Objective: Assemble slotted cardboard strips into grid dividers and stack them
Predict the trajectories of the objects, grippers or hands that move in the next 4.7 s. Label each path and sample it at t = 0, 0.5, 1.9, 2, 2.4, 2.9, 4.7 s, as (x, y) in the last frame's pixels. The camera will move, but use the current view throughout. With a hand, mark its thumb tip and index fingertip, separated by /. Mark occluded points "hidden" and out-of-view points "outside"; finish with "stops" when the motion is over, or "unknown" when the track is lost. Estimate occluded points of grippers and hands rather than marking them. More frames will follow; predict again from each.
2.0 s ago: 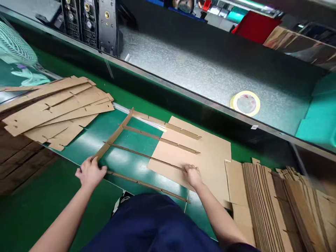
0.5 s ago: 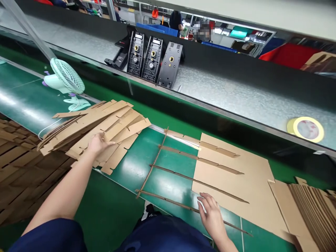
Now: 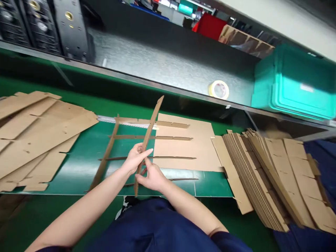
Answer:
cardboard grid divider: (144, 150) (150, 151) (150, 151) (150, 150) (149, 150) (152, 150) (144, 149)
slotted cardboard strip: (148, 140) (213, 145) (197, 149) (197, 149) (196, 148) (196, 148) (194, 146)
left hand: (152, 149)/(146, 145) (192, 182)/(192, 175) (187, 184)/(191, 183) (187, 183)/(191, 183) (187, 183)/(192, 182) (196, 175)/(194, 171) (182, 140)/(185, 139)
right hand: (137, 176)/(139, 160) (208, 173)/(207, 174) (195, 173)/(196, 171) (195, 173)/(196, 171) (196, 169)/(195, 174) (196, 163)/(197, 160) (193, 139)/(193, 136)

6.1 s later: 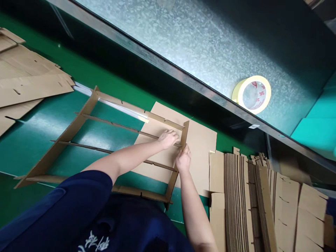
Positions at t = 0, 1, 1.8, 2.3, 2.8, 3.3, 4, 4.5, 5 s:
cardboard grid divider: (116, 142) (115, 142) (124, 148) (127, 155) (112, 156) (87, 156) (114, 149) (114, 146) hidden
slotted cardboard strip: (178, 161) (178, 159) (177, 167) (171, 164) (146, 178) hidden hidden hidden hidden
slotted cardboard strip: (30, 87) (30, 87) (30, 87) (30, 87) (34, 102) (114, 132) (176, 155) (172, 152) (167, 154)
left hand: (178, 139)/(179, 137) (179, 126)/(187, 124) (127, 164)/(132, 150) (92, 180)/(99, 164) outside (40, 155)/(55, 141) (115, 178)/(120, 158) (115, 176)/(120, 158) unknown
right hand: (182, 151)/(186, 144) (179, 151)/(186, 144) (172, 177)/(180, 166) (161, 192)/(169, 176) unknown

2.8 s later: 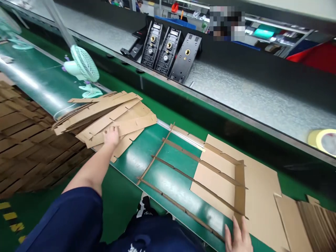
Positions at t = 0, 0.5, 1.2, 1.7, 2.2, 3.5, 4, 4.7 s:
cardboard grid divider: (201, 179) (198, 176) (193, 174) (193, 171) hidden (191, 173) (190, 174) (192, 176)
slotted cardboard strip: (253, 204) (264, 213) stops
slotted cardboard strip: (123, 130) (171, 157) (232, 193) (225, 188) (219, 189) (220, 189) (217, 190) (217, 194)
left hand: (122, 136)/(119, 127) (178, 170)/(172, 162) (195, 202)/(195, 184) (194, 200)/(195, 183) unknown

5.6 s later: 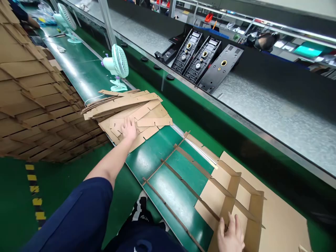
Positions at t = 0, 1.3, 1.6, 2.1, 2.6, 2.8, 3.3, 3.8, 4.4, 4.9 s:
cardboard grid divider: (202, 196) (197, 187) (197, 188) (199, 189) (202, 190) (201, 189) (202, 189) (204, 190) (196, 190) (196, 182)
slotted cardboard strip: (147, 122) (216, 200) (208, 193) (205, 192) (204, 195) (202, 195) (198, 200) (203, 193) (199, 188) (201, 186)
slotted cardboard strip: hidden (138, 124) (138, 124) (138, 124) (138, 124) (138, 124) (138, 124) (138, 124) (146, 123) (201, 178)
left hand: (138, 130)/(134, 120) (171, 189)/(175, 174) unknown
right hand: (222, 219)/(228, 211) (212, 216)/(209, 219) (205, 209)/(206, 211) (201, 200)/(202, 207) (211, 185)/(209, 189) (210, 184)/(211, 187) (207, 172)/(217, 170) (200, 180)/(210, 174) (191, 179)/(200, 170) (196, 206)/(196, 220)

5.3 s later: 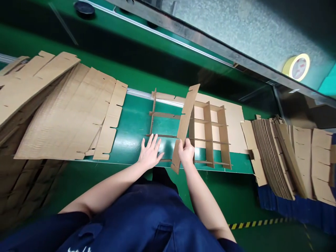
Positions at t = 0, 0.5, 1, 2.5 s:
slotted cardboard strip: (185, 127) (176, 128) (176, 128) (173, 133)
right hand: (182, 140)/(183, 146) (175, 137)/(175, 141) (176, 131)/(180, 131) (173, 101)/(180, 94)

